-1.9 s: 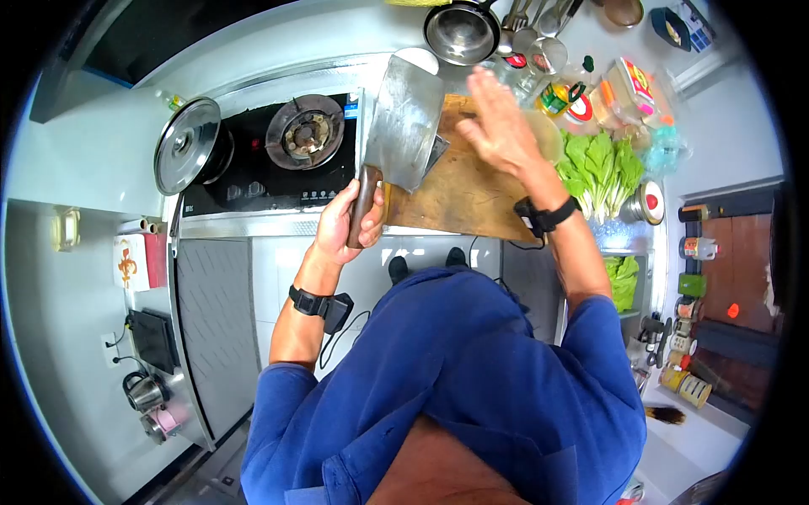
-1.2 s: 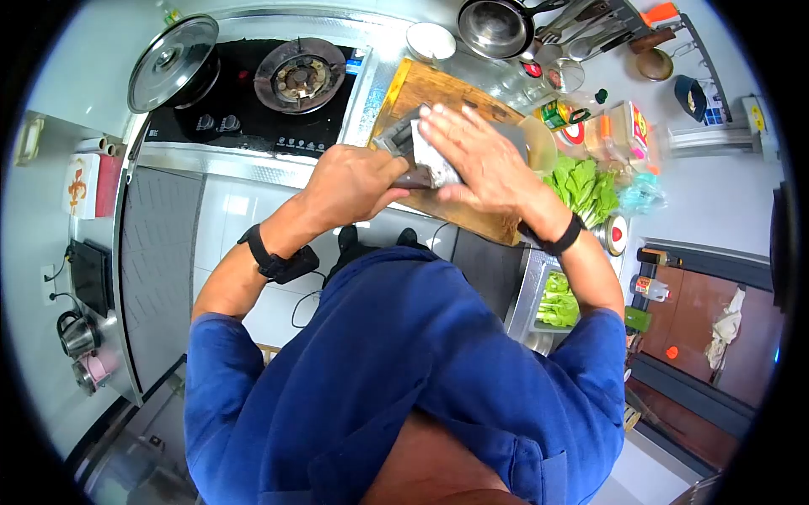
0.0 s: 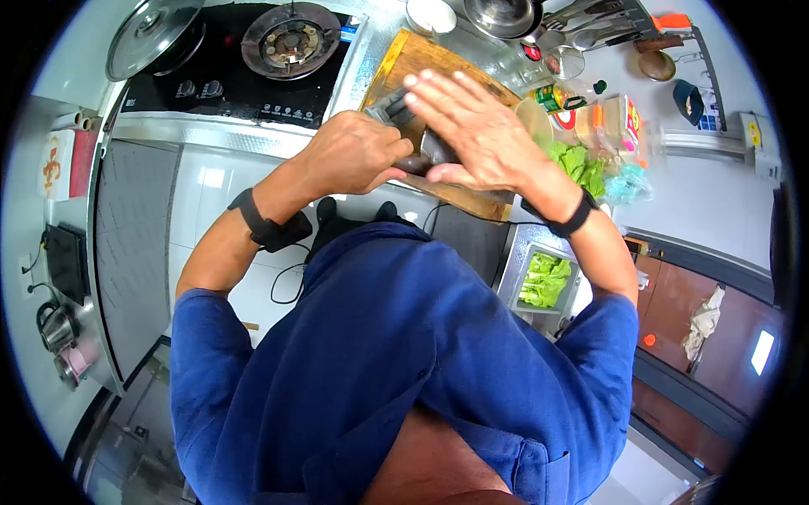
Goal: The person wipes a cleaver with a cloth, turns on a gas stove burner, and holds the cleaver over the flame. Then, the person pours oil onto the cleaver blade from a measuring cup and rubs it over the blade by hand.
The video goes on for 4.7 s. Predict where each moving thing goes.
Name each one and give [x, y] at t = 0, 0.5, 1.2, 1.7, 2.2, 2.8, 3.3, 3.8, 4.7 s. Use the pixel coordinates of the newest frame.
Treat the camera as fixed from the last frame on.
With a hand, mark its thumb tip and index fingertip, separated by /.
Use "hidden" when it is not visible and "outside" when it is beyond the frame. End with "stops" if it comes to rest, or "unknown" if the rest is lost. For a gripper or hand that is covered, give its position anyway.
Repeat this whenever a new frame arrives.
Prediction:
steel cleaver with wooden handle: [440, 143] [446, 129] [442, 101] [435, 112] [429, 124] [441, 138] [418, 148] [422, 140] [434, 133]
left hand: [395, 176]/[396, 151] [391, 168]/[392, 143] [387, 148]/[384, 120] [389, 161]/[380, 139] [385, 170]/[381, 145] [382, 184]/[378, 159] [376, 190]/[376, 163] [365, 185]/[365, 159] [366, 184]/[365, 160]
right hand: [430, 182]/[416, 97] [429, 204]/[417, 126] [431, 190]/[441, 118] [450, 137]/[481, 88] [431, 169]/[455, 96] [416, 195]/[406, 126] [411, 174]/[407, 107] [417, 195]/[432, 129] [442, 206]/[468, 143]

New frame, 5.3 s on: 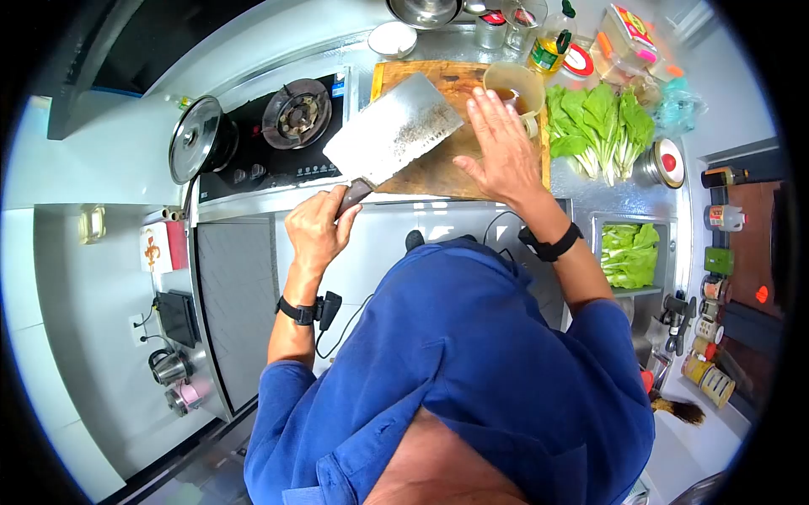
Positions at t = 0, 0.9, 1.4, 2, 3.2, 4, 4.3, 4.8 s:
steel cleaver with wooden handle: [389, 136] [421, 124] [424, 123] [426, 123] [337, 140] [302, 150] [298, 145] [307, 129]
left hand: [356, 206]/[345, 188] [396, 202]/[382, 183] unknown
right hand: [450, 162]/[468, 102] [449, 196]/[454, 131] [465, 179]/[473, 120] [453, 199]/[451, 133] [512, 114]/[448, 92] [362, 143]/[356, 77] [330, 232]/[301, 171] [316, 230]/[294, 174]

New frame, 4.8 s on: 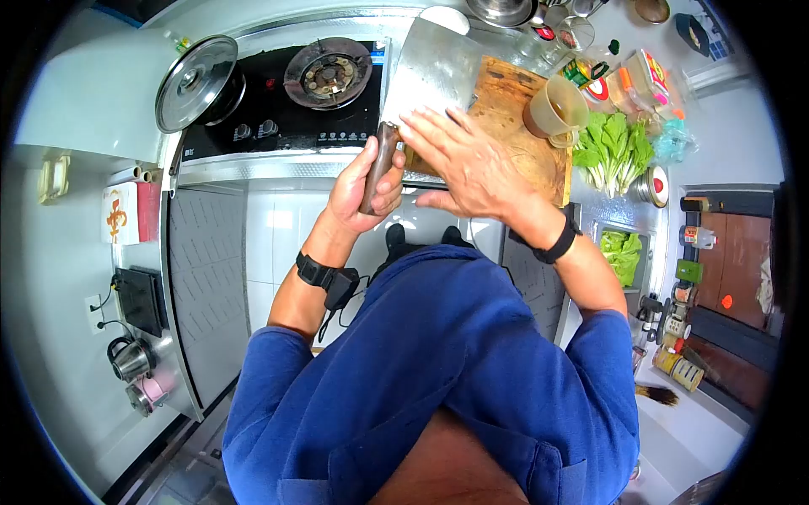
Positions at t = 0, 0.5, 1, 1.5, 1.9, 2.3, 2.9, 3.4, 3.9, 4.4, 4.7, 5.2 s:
steel cleaver with wooden handle: [429, 83] [437, 86] [445, 101] [428, 114] [448, 156] [439, 141] [441, 138] [448, 114] [440, 97] [405, 111] [411, 123] [423, 139]
left hand: [366, 136]/[398, 160] [383, 129]/[409, 151] [378, 145]/[403, 174] [380, 194]/[375, 187] [387, 220]/[378, 190] [387, 212]/[380, 181] [394, 212]/[385, 183] [393, 191]/[383, 170] [395, 173]/[384, 153] [375, 178]/[363, 159] [376, 184]/[366, 162] [380, 193]/[372, 172]
right hand: [420, 199]/[409, 128] [439, 177]/[438, 110] [459, 130]/[479, 63] [517, 122]/[541, 37] [568, 164]/[595, 79] [564, 193]/[597, 93] [546, 135]/[572, 62] [529, 136]/[561, 68] [438, 186]/[421, 131] [455, 160]/[449, 95] [441, 145]/[444, 88] [434, 147]/[434, 91]

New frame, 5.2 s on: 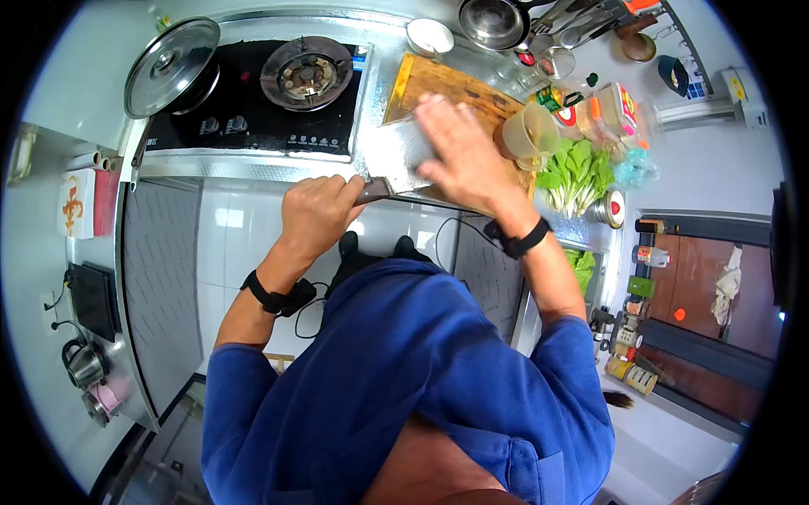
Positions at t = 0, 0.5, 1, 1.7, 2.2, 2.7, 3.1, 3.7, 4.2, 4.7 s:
steel cleaver with wooden handle: [411, 157] [418, 167] [420, 177] [420, 171] [431, 170] [427, 102] [443, 101] [439, 120] [399, 150] [473, 162]
left hand: [360, 207]/[357, 186] [359, 215]/[357, 194] [366, 219]/[365, 196] [362, 215]/[360, 194] [367, 209]/[363, 193] [375, 162]/[386, 179] [378, 141]/[403, 170] [380, 158]/[402, 186] [357, 188]/[379, 201] [442, 176]/[451, 193]
right hand: [420, 166]/[427, 109] [412, 224]/[400, 161] [410, 211]/[399, 150] [476, 149]/[493, 104] [478, 143]/[489, 110] unknown

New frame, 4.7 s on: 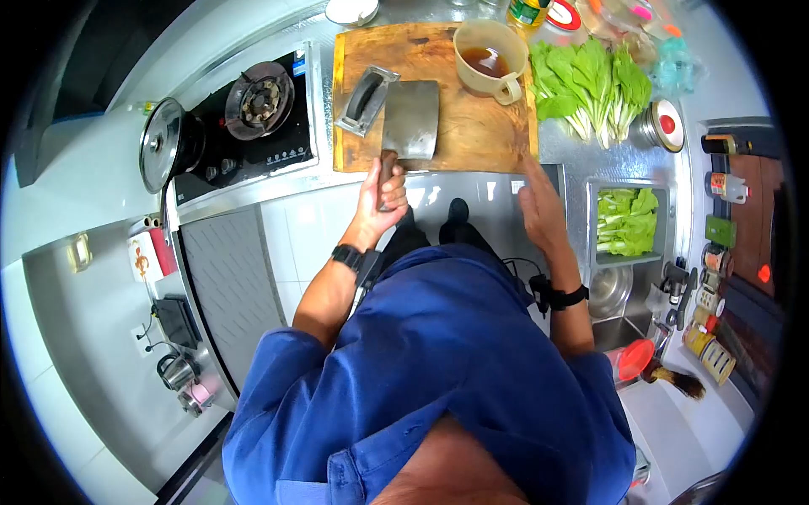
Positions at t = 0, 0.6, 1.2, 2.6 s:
steel cleaver with wooden handle: [408, 125] [424, 114] [427, 115] hidden
left hand: [374, 156]/[392, 170] [400, 143]/[420, 165] [406, 138]/[421, 151] [509, 367]/[502, 364]
right hand: [522, 190]/[529, 161] [623, 274]/[577, 202] [586, 378]/[570, 302] [365, 478]/[392, 472]

